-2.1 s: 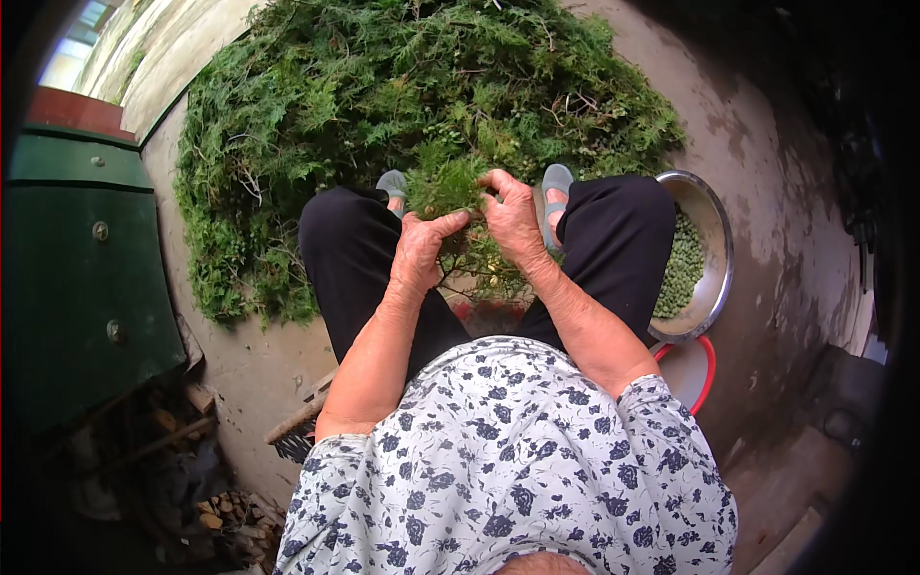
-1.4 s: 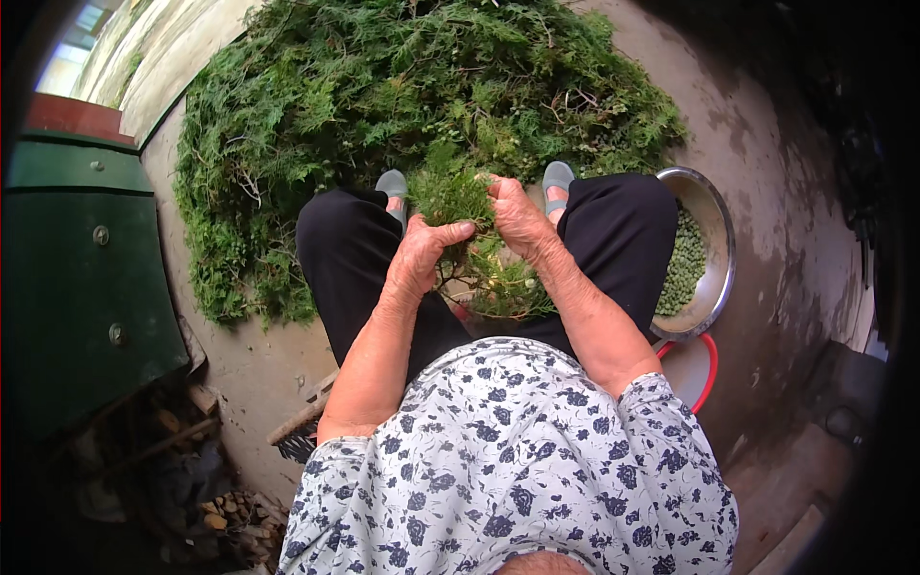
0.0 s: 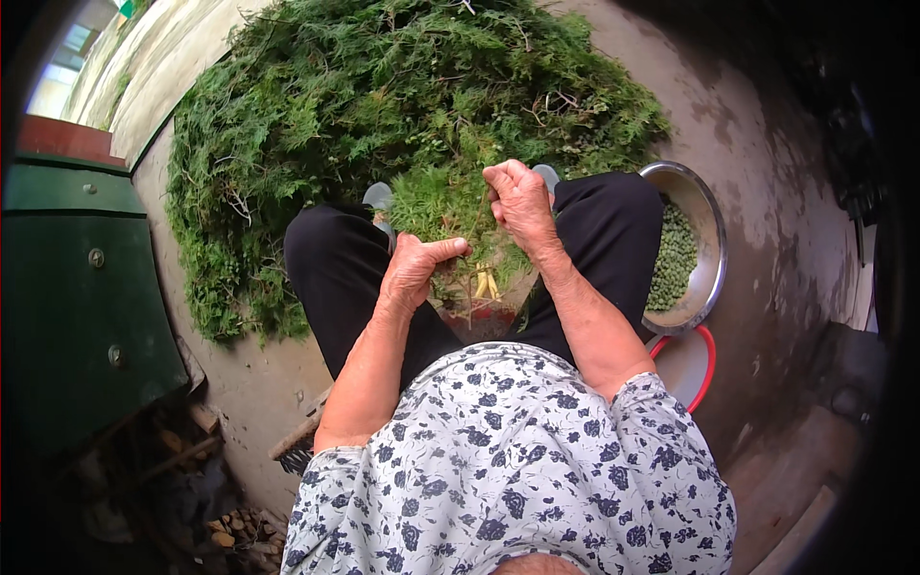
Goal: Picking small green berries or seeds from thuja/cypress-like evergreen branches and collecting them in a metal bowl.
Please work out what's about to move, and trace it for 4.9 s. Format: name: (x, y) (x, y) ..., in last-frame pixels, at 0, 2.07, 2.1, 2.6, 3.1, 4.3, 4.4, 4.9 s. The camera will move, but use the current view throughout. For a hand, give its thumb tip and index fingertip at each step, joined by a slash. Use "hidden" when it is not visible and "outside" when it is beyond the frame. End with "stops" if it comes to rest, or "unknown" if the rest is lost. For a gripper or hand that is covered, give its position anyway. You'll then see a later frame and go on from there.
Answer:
green thuja branch: (446, 216) (470, 181) (469, 176) (449, 183) (433, 204) (452, 241) stops
left hand: (463, 239)/(458, 227) (410, 206)/(401, 198) (409, 213)/(400, 204) (417, 214)/(417, 210) (413, 215)/(414, 210) (453, 241)/(452, 248) (456, 242)/(454, 250) (455, 244)/(447, 257)
right hand: (485, 172)/(485, 182) (499, 217)/(494, 212) (500, 216)/(494, 211) (495, 226)/(492, 222) (481, 247)/(477, 252) (450, 234)/(453, 231) (452, 234)/(454, 235) (481, 214)/(475, 208)

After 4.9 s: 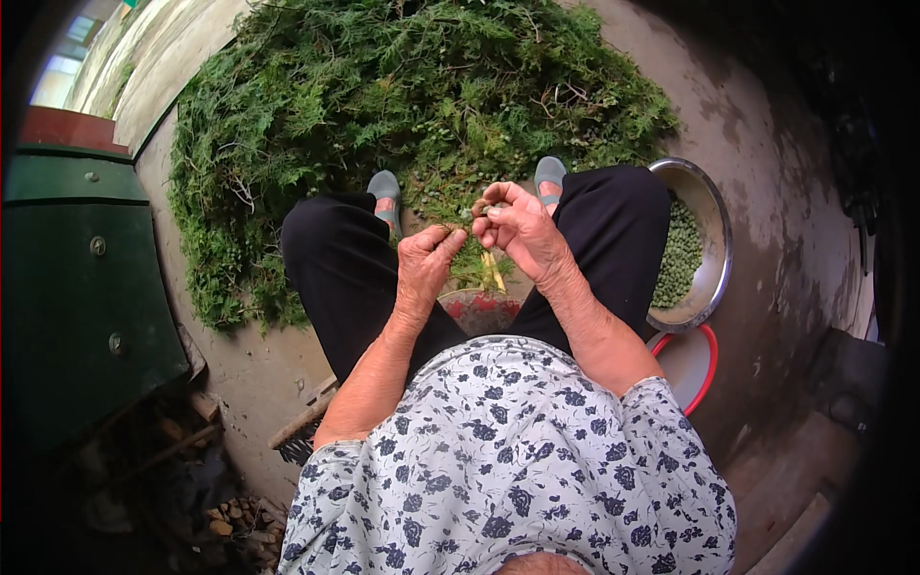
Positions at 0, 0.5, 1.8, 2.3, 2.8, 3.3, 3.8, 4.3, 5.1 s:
green thuja branch: (460, 230) (466, 234) (452, 189) (446, 210) hidden hidden hidden hidden hidden
left hand: (461, 235)/(452, 247) (463, 231)/(465, 235) (391, 136)/(399, 137) (365, 112)/(368, 109) (277, 89)/(281, 91) (328, 73)/(329, 69) (320, 62)/(327, 57) (263, 161)/(257, 164) (250, 154)/(251, 151)
right hand: (489, 204)/(482, 198) (473, 210)/(473, 206) (497, 191)/(497, 186) (497, 211)/(501, 206) outside (383, 117)/(397, 116) outside (475, 178)/(473, 183) (476, 177)/(471, 179)

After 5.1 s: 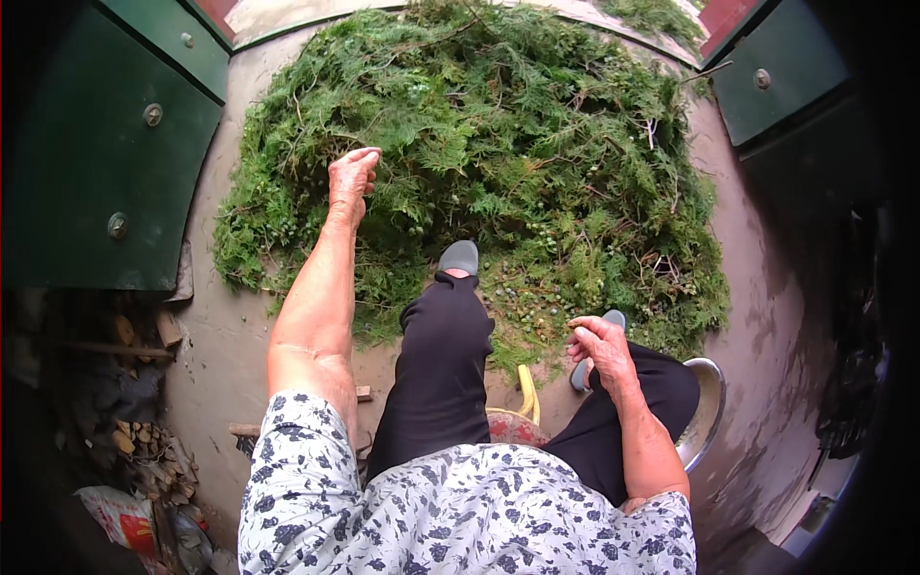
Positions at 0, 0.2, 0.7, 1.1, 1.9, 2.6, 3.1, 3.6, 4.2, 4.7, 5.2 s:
green thuja branch with dark stem: hidden hidden (377, 139) (373, 141) (630, 315) (586, 382) (585, 401) (599, 402) (595, 404) (582, 389) (602, 396)
left hand: (376, 156)/(377, 152) (361, 173)/(347, 167) (381, 147)/(371, 149) (358, 155)/(367, 161) (572, 373)/(567, 353) (589, 372)/(588, 358) (605, 396)/(608, 384) (610, 393)/(610, 390) (605, 382)/(604, 382) (590, 358)/(588, 356) (611, 397)/(607, 387)
right hand: (579, 330)/(572, 325) (588, 336)/(580, 331) (579, 340)/(572, 335) (568, 327)/(559, 323) (602, 355)/(603, 332) (626, 401)/(639, 385) (610, 395)/(614, 376) (625, 401)/(627, 369) (646, 375)/(648, 362) (625, 393)/(627, 374) (654, 375)/(645, 364)

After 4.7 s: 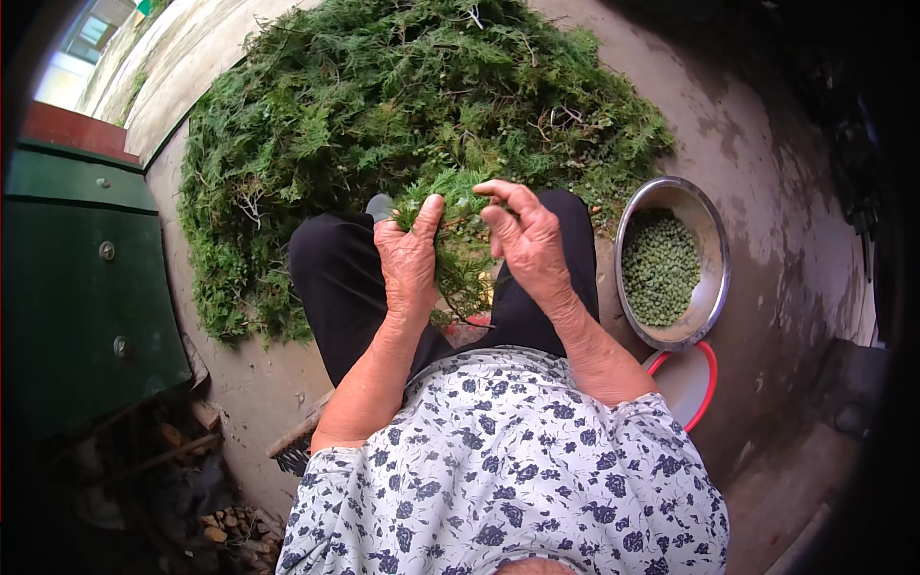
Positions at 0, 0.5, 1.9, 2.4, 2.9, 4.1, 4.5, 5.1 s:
green thuja branch with dark stem: (453, 233) (469, 227) (507, 223) (495, 250) (398, 190) (438, 201) (367, 42) hidden
left hand: (434, 200)/(438, 201) (475, 222)/(474, 217) (504, 218)/(503, 206) (507, 232)/(507, 225) (348, 164)/(356, 161) (277, 127)/(273, 127) (296, 107)/(294, 105) (273, 118)/(276, 116)
right hand: (484, 209)/(484, 195) (523, 182)/(511, 180) (553, 170)/(557, 154) (508, 196)/(510, 186) (690, 226)/(699, 207) (538, 230)/(530, 228) outside (444, 124)/(441, 125)

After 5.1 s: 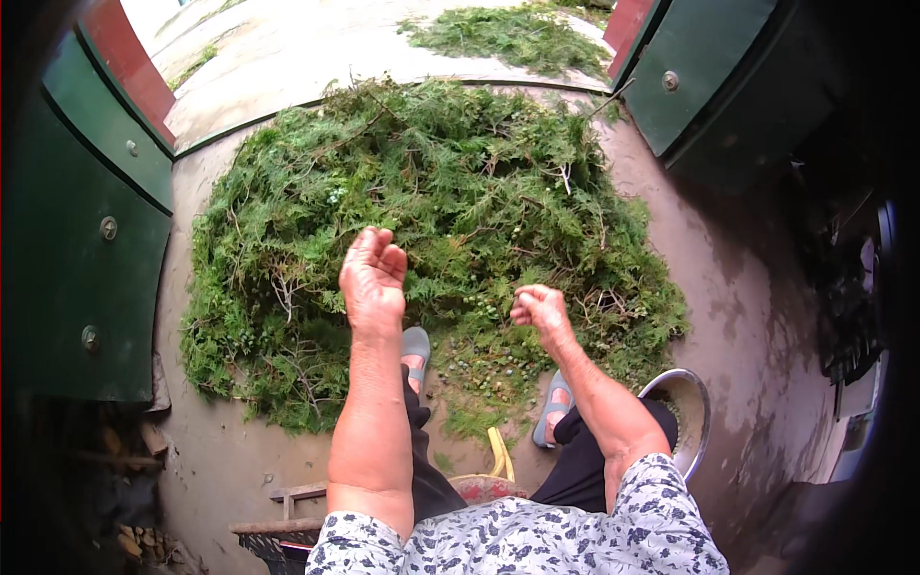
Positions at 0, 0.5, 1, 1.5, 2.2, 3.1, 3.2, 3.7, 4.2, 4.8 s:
thuja sprig with reddish stem and berries: hidden hidden (379, 250) (425, 253) (480, 211) (557, 217) (556, 224) (570, 245) (548, 227) (541, 229)
left hand: (366, 231)/(369, 230) (317, 232)/(324, 233) (467, 238)/(476, 236) (473, 247)/(475, 241) (460, 221)/(474, 220) (544, 283)/(556, 262) (545, 287)/(559, 268) (556, 296)/(558, 290) (550, 275)/(549, 262) (549, 280)/(553, 257)
right hand: (521, 295)/(515, 292) (483, 350)/(480, 351) (405, 266)/(406, 267) (460, 266)/(456, 268) (521, 297)/(520, 278) (541, 274)/(547, 251) (544, 277)/(549, 258) (554, 269)/(556, 266) (598, 239)/(587, 242) (542, 271)/(543, 253)

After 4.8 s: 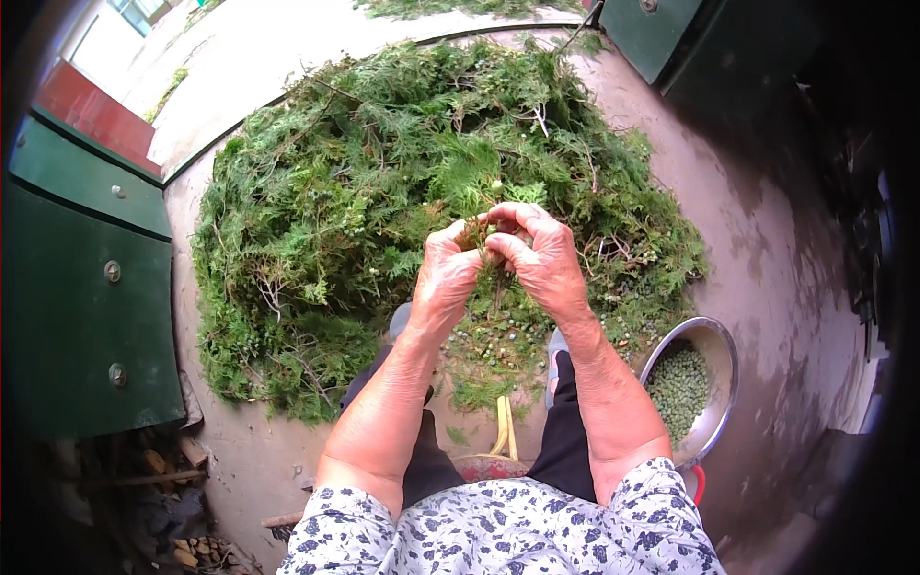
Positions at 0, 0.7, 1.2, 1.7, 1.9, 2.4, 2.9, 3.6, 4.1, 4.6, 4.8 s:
thuja sprig with reddish stem and berries: (482, 194) (490, 201) (506, 191) (492, 214) (490, 215) (494, 216) (485, 219) (483, 195) (481, 189) (468, 204) (481, 207)
left hand: (502, 251)/(504, 223) (498, 255)/(497, 222) (514, 262)/(515, 247) (490, 240)/(493, 232) (484, 233)/(486, 224) (499, 241)/(499, 235) (498, 239)/(496, 241) (518, 252)/(515, 246) (523, 257)/(521, 245) (500, 250)/(500, 239) (506, 258)/(506, 246)
right hand: (491, 242)/(490, 221) (561, 184)/(555, 179) (520, 211)/(526, 204) (603, 173)/(592, 175) (549, 204)/(539, 202) (518, 238)/(515, 240) (576, 187)/(569, 188) (526, 226)/(530, 220) (563, 195)/(551, 197) (547, 200)/(530, 198) (523, 216)/(513, 213)

